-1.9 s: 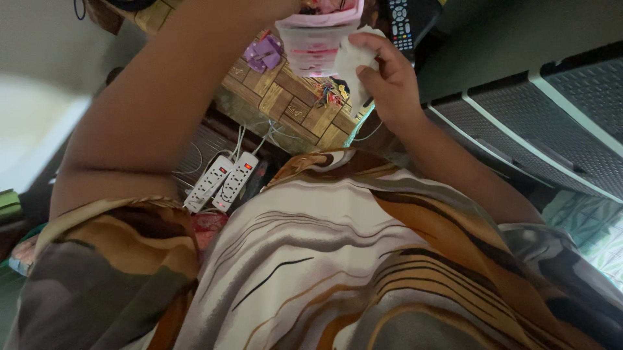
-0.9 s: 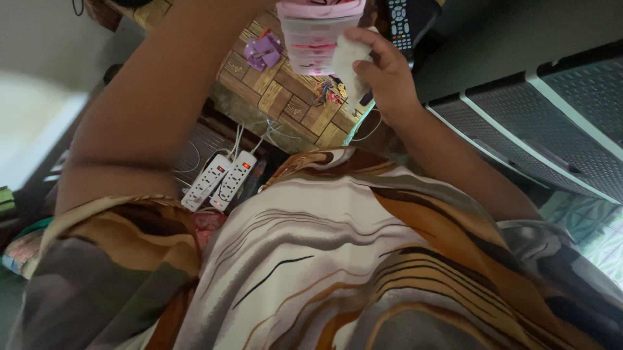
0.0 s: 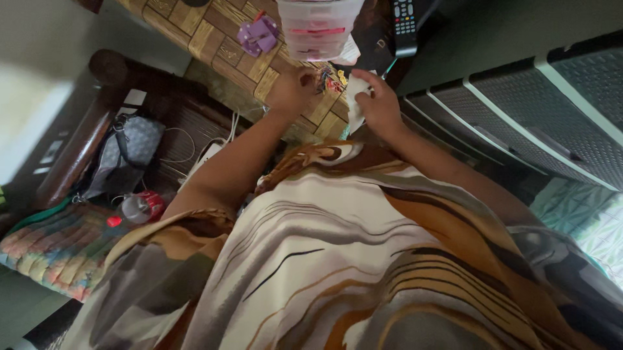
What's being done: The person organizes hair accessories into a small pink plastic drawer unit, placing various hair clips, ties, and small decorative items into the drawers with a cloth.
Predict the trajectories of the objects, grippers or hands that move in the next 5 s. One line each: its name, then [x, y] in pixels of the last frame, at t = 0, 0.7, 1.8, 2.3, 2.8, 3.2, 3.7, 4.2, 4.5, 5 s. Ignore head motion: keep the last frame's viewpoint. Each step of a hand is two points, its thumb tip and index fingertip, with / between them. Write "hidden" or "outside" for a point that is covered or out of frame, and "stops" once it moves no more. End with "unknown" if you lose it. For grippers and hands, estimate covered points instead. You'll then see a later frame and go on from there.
white cloth wipe: [356, 99] [357, 92] [359, 97] [359, 97] [363, 96] [367, 100] [366, 90] [344, 70] [352, 66] [353, 63]
bunch of colorful hair clips: hidden hidden outside [332, 26] [330, 58] [329, 77] [322, 80] stops
left hand: [313, 84]/[312, 74] [321, 26]/[325, 7] outside unknown
right hand: [359, 97]/[354, 74] [361, 95]/[358, 70] [363, 101]/[359, 76] [363, 99]/[358, 75] [366, 98]/[362, 75] [371, 99]/[366, 78] [369, 97]/[366, 71] [348, 86]/[340, 52] [354, 81]/[348, 44] [354, 76]/[349, 41]

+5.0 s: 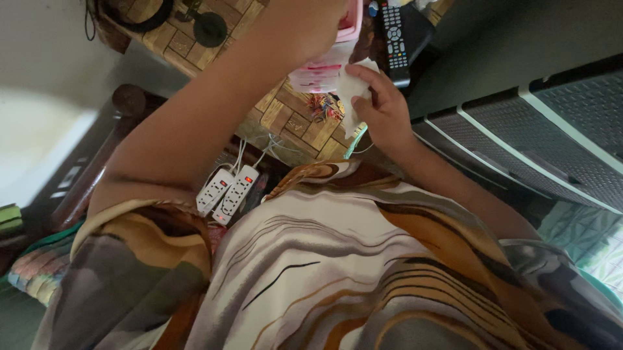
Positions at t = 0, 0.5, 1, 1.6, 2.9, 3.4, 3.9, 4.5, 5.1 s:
white cloth wipe: [354, 89] [357, 74] [358, 74] [357, 78] [360, 97] [357, 57] [340, 73] [338, 79] [334, 86]
left hand: [335, 23]/[339, 17] [339, 45]/[344, 28] [341, 37]/[344, 31] [326, 34]/[336, 22] [319, 107]/[317, 92] [336, 62]/[340, 58] [313, 64]/[315, 51] [313, 70]/[312, 60] [303, 94]/[300, 69]
right hand: [355, 101]/[351, 71] [356, 86]/[354, 50] [359, 86]/[357, 49] [358, 88]/[355, 55] [361, 104]/[358, 74] [363, 85]/[384, 24] [390, 56]/[377, 26] [355, 77]/[348, 65] [366, 53]/[358, 52]

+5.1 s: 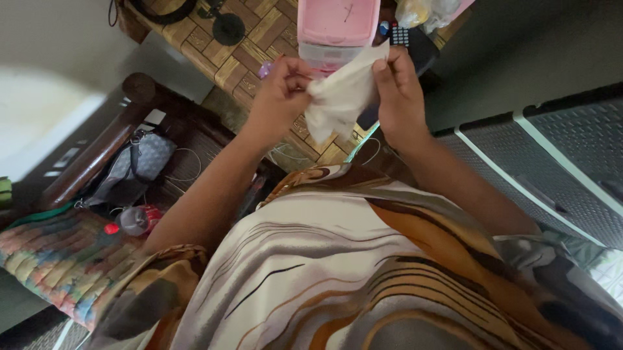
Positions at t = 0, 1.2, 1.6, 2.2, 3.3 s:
white cloth wipe: [344, 92] hidden [377, 4] [303, 3] [290, 14]
small pink plastic drawer unit: [336, 29] [344, 51] [352, 58] [343, 36] [353, 35]
right hand: [379, 63]/[371, 60] outside outside outside outside

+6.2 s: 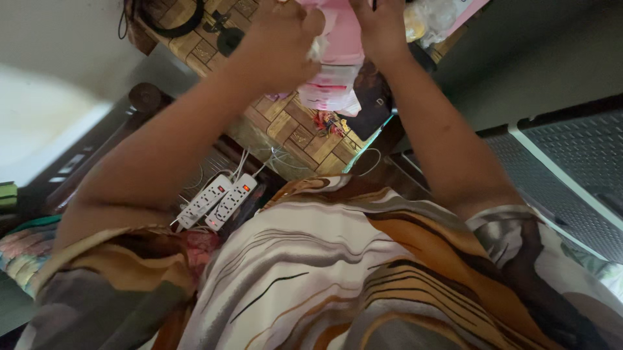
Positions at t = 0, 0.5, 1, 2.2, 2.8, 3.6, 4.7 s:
white cloth wipe: [316, 49] [239, 13] [254, 30] [349, 25] [314, 32] hidden [316, 77]
small pink plastic drawer unit: hidden [326, 47] [323, 57] [326, 56] [327, 61] [329, 54] [331, 21]
left hand: [313, 57]/[315, 24] outside [232, 19]/[243, 11] [284, 33]/[307, 18] [298, 36]/[303, 4] [298, 3]/[301, 2] [304, 66]/[291, 50]

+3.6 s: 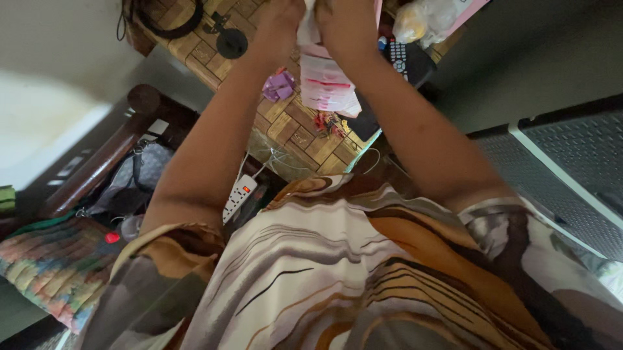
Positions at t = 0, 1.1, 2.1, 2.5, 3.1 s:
white cloth wipe: hidden [317, 84] [354, 43] hidden hidden
small pink plastic drawer unit: [329, 60] [332, 29] [340, 56] [335, 55] [328, 43]
left hand: [298, 11]/[302, 10] [305, 73]/[292, 58] [346, 47]/[355, 37] [320, 45]/[312, 21] [337, 74]/[335, 57]

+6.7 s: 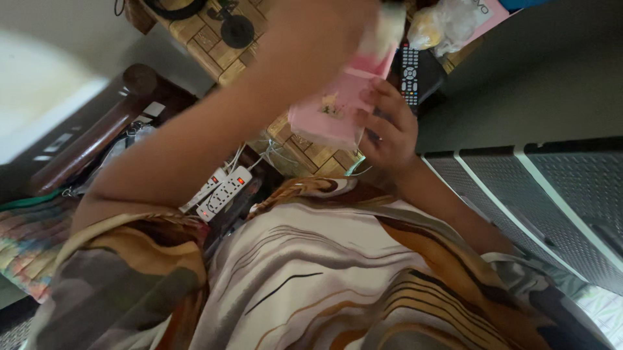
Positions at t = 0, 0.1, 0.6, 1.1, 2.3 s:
white cloth wipe: [383, 29] [376, 67] [393, 69] hidden [322, 10]
small pink plastic drawer unit: [339, 99] [344, 93] [356, 78] [347, 77] [357, 63]
left hand: [349, 37]/[349, 27] [363, 79]/[362, 59] [380, 83]/[390, 46] unknown
right hand: [358, 123]/[360, 114] [357, 127]/[359, 117] [356, 122]/[361, 113] [362, 119]/[358, 110] [357, 82]/[390, 29]

